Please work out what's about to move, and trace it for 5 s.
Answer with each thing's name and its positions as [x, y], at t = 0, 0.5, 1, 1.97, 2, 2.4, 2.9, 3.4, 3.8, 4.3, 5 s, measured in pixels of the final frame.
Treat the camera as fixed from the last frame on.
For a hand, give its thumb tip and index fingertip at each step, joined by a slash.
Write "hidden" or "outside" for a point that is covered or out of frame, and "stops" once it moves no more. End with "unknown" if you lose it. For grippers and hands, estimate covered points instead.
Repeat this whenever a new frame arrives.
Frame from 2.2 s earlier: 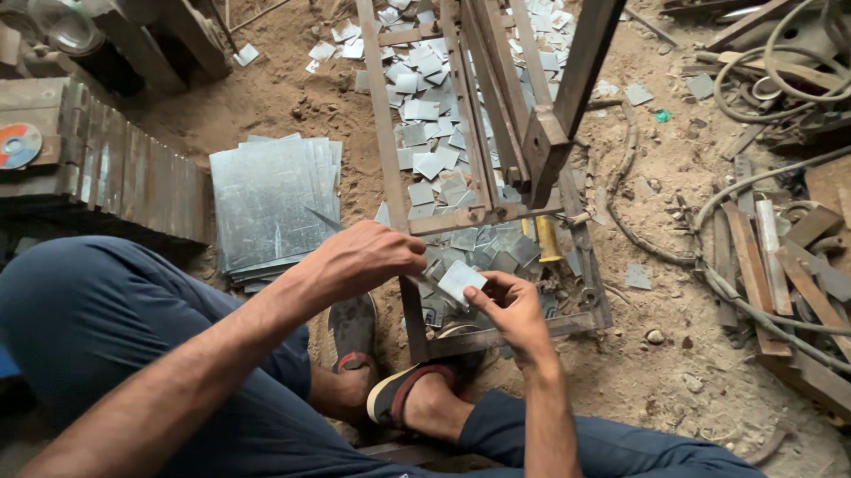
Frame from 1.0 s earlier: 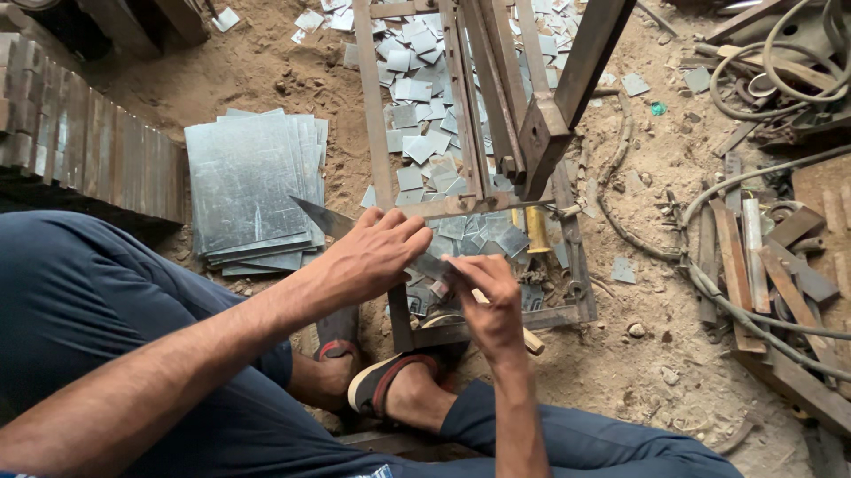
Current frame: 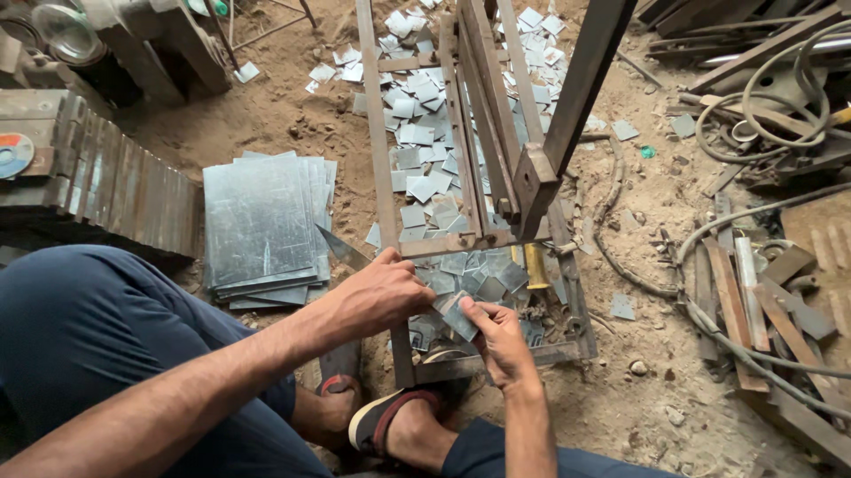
notched galvanized metal sheet: [375, 270] [366, 271] [366, 267] [372, 272] [372, 272] [368, 271] [367, 269] [370, 269] [370, 269] [394, 262] [394, 234]
small square metal piece: [460, 316] [465, 308] [462, 314] [463, 312] [462, 312] [466, 302] [468, 302] [459, 308] [467, 297] [542, 292] [519, 285]
left hand: [420, 312]/[414, 308] [423, 301]/[414, 297] [423, 309]/[421, 309] [428, 310]/[418, 306] [428, 310]/[417, 305] [425, 303]/[415, 300] [429, 307]/[416, 301] [430, 311]/[416, 300] [431, 314]/[417, 300] [380, 236]/[385, 230] [349, 183]/[356, 202]
right hand: [468, 303]/[456, 307] [451, 312]/[453, 298] [471, 301]/[464, 317] [462, 301]/[455, 308] [463, 301]/[455, 308] [471, 300]/[467, 309] [479, 298]/[472, 310] [472, 295]/[464, 310] [482, 289]/[474, 303] [563, 287]/[551, 301] [534, 291]/[531, 291]

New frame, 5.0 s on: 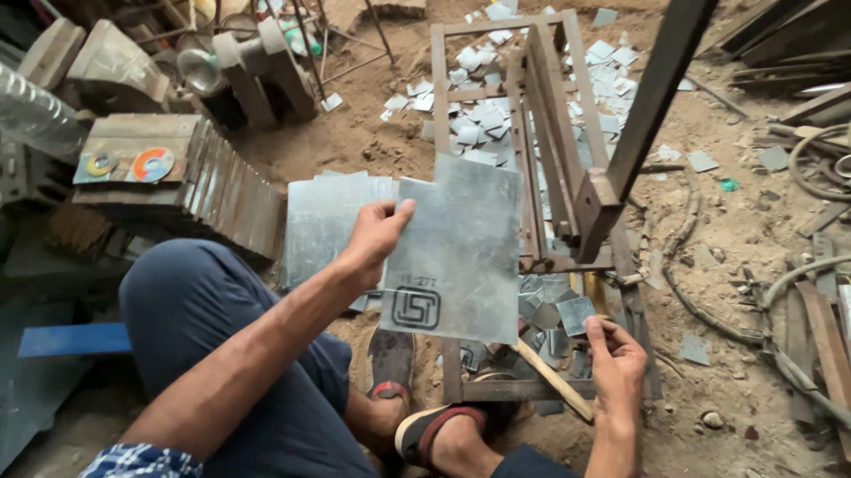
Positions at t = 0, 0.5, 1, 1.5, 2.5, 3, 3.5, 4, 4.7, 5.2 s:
notched galvanized metal sheet: [452, 252] [453, 242] [470, 269] [464, 294] [445, 305] [441, 313] [445, 313] [427, 317] stops
small square metal piece: [576, 315] [564, 312] [562, 314] [587, 313] [585, 313] [578, 312] [533, 346] [482, 348] hidden hidden
left hand: [414, 202]/[419, 220] [434, 224]/[434, 226] [452, 286]/[449, 286] [463, 330]/[459, 326] [458, 348]/[465, 339] [440, 389]/[466, 354] [478, 377]/[486, 341] [483, 339]/[480, 340] [486, 339]/[482, 340] [484, 340]/[484, 320]
right hand: [592, 322]/[589, 322] [577, 319]/[577, 320] [576, 323]/[574, 323] [600, 323]/[598, 321] [597, 323]/[598, 319] [591, 323]/[592, 319] [546, 354]/[546, 348] [522, 352]/[521, 347] [568, 314]/[587, 301] [565, 314]/[578, 310]

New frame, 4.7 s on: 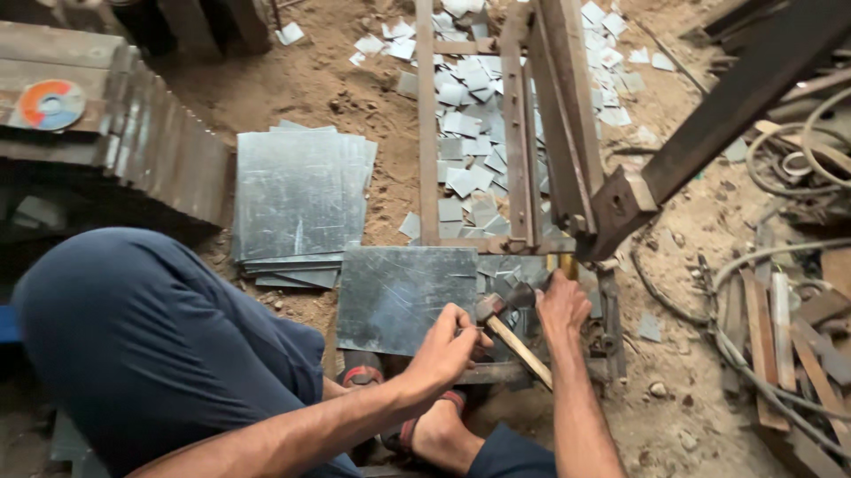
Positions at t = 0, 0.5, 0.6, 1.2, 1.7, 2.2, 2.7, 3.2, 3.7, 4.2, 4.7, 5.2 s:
small square metal piece: hidden hidden hidden [473, 342] [472, 341] [474, 335] [457, 316] [456, 327] [466, 343] hidden hidden hidden
small square metal piece: hidden hidden [557, 306] [517, 328] [555, 316] stops
dark steel wrench: hidden hidden hidden [619, 325] [619, 325] [620, 333] [524, 344] [510, 356] [504, 366] [499, 370] [570, 317] [547, 273]
left hand: [474, 328]/[468, 327] [473, 329]/[470, 305] [473, 335]/[464, 302] [486, 364]/[478, 317] [473, 345]/[480, 335] [480, 335]/[476, 329] [464, 295]/[465, 302] [467, 300]/[456, 314] [477, 308]/[463, 322] [497, 332]/[485, 335] [466, 284]/[462, 279] [469, 292]/[467, 288]
right hand: [538, 291]/[557, 280] [542, 296]/[555, 292] [545, 310]/[557, 309] [538, 332]/[538, 328] [593, 343]/[616, 330] [626, 339]/[618, 339] [516, 345]/[529, 336] [494, 353]/[499, 347] [500, 354]/[485, 376] [481, 370]/[477, 390] [557, 305]/[555, 317] [542, 270]/[545, 281]

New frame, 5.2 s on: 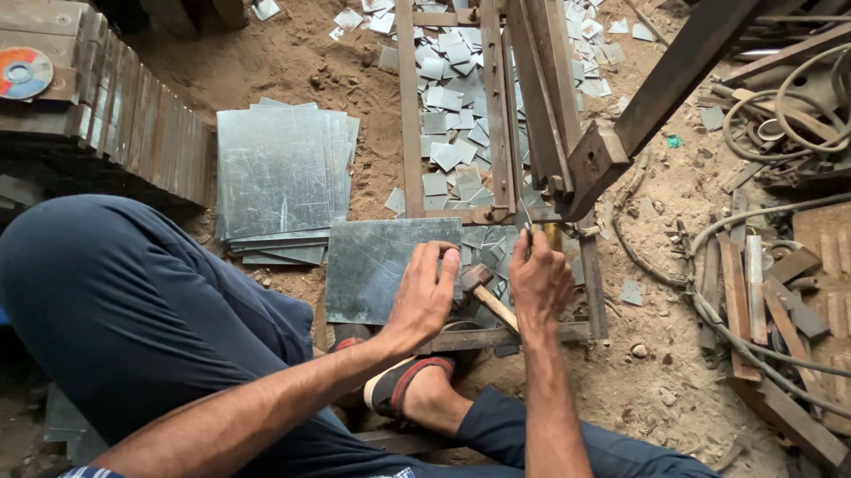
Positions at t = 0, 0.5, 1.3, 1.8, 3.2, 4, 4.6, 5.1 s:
dark steel wrench: [528, 235] [526, 234] [506, 231] [511, 233] hidden [603, 303] stops
left hand: [453, 254]/[450, 252] [461, 266]/[458, 265] [460, 268]/[459, 266] [462, 269]/[459, 273] [518, 224]/[505, 223] [506, 212]/[501, 216] [510, 178]/[493, 182] [517, 177]/[505, 180]
right hand: [525, 235]/[528, 247] [517, 230]/[516, 256] [508, 231]/[490, 230] [512, 232]/[492, 232] [501, 247]/[488, 264] [592, 313]/[607, 296] [588, 305]/[614, 287] [591, 310]/[607, 291]

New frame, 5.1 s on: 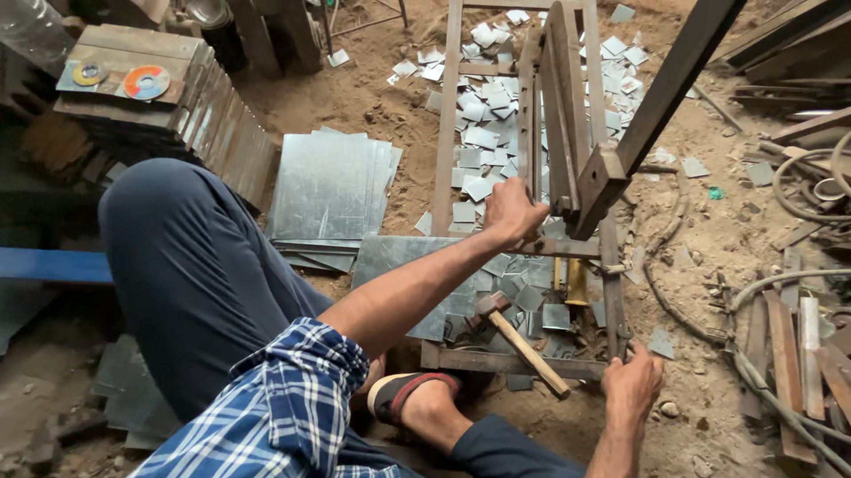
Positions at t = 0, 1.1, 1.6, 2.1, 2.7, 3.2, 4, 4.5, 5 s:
wooden-handled hammer: [523, 347] [523, 347] [523, 347] [523, 347] [523, 347] [523, 347] [517, 344] [529, 340] [526, 273]
dark steel wrench: [622, 341] [622, 341] [621, 345] [622, 344] [622, 345] [622, 345] [620, 359] stops
left hand: [538, 207]/[527, 210] [540, 208]/[528, 207] [540, 210]/[527, 209] [519, 214]/[513, 220] [544, 208]/[528, 220] [549, 206]/[529, 221] [497, 225]/[489, 230] [464, 241]/[463, 239] [454, 277]/[440, 271]
right hand: [614, 355]/[633, 338] [615, 359]/[632, 340] [614, 360]/[632, 343] [614, 360]/[631, 343] [615, 360]/[631, 345] [608, 358]/[632, 345] [503, 349]/[520, 337] [532, 346]/[535, 322] [527, 313]/[576, 282]

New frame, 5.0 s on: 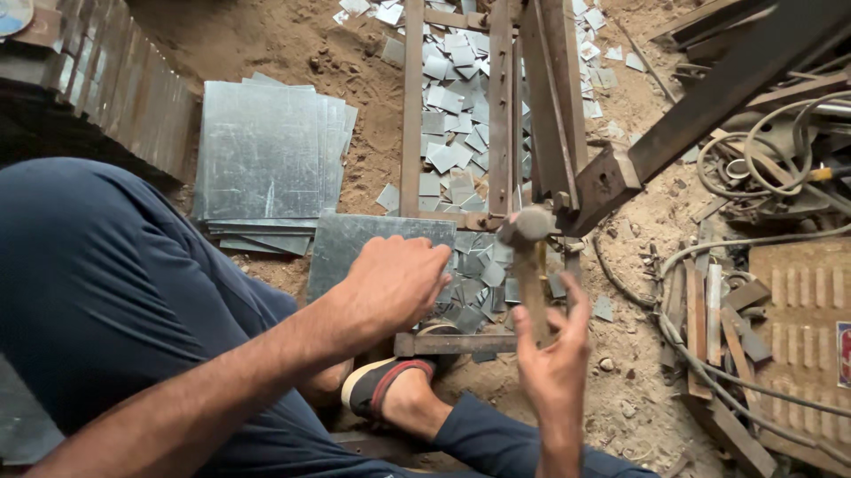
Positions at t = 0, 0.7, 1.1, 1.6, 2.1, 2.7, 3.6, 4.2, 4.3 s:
small square metal piece: [519, 291] [519, 291] [519, 291] [519, 291] [519, 291] [519, 291] [522, 224] [547, 225] [547, 226]
wooden-handled hammer: [532, 279] [511, 309] [513, 335] [510, 329] [511, 328] [497, 321] [497, 321] hidden hidden
left hand: [448, 278]/[430, 269] [457, 271]/[447, 249] [456, 279]/[455, 259] [450, 275]/[453, 255] [447, 267]/[458, 249] [459, 275]/[457, 268] [469, 303]/[460, 292] [471, 314]/[459, 299] [472, 314]/[460, 300]
right hand: [519, 310]/[565, 276] [525, 317]/[536, 309] [528, 332]/[533, 331] [520, 330]/[528, 330] [517, 324]/[528, 331] [525, 292]/[523, 293] [525, 225]/[526, 231] [541, 231]/[540, 235] [540, 231]/[539, 235]

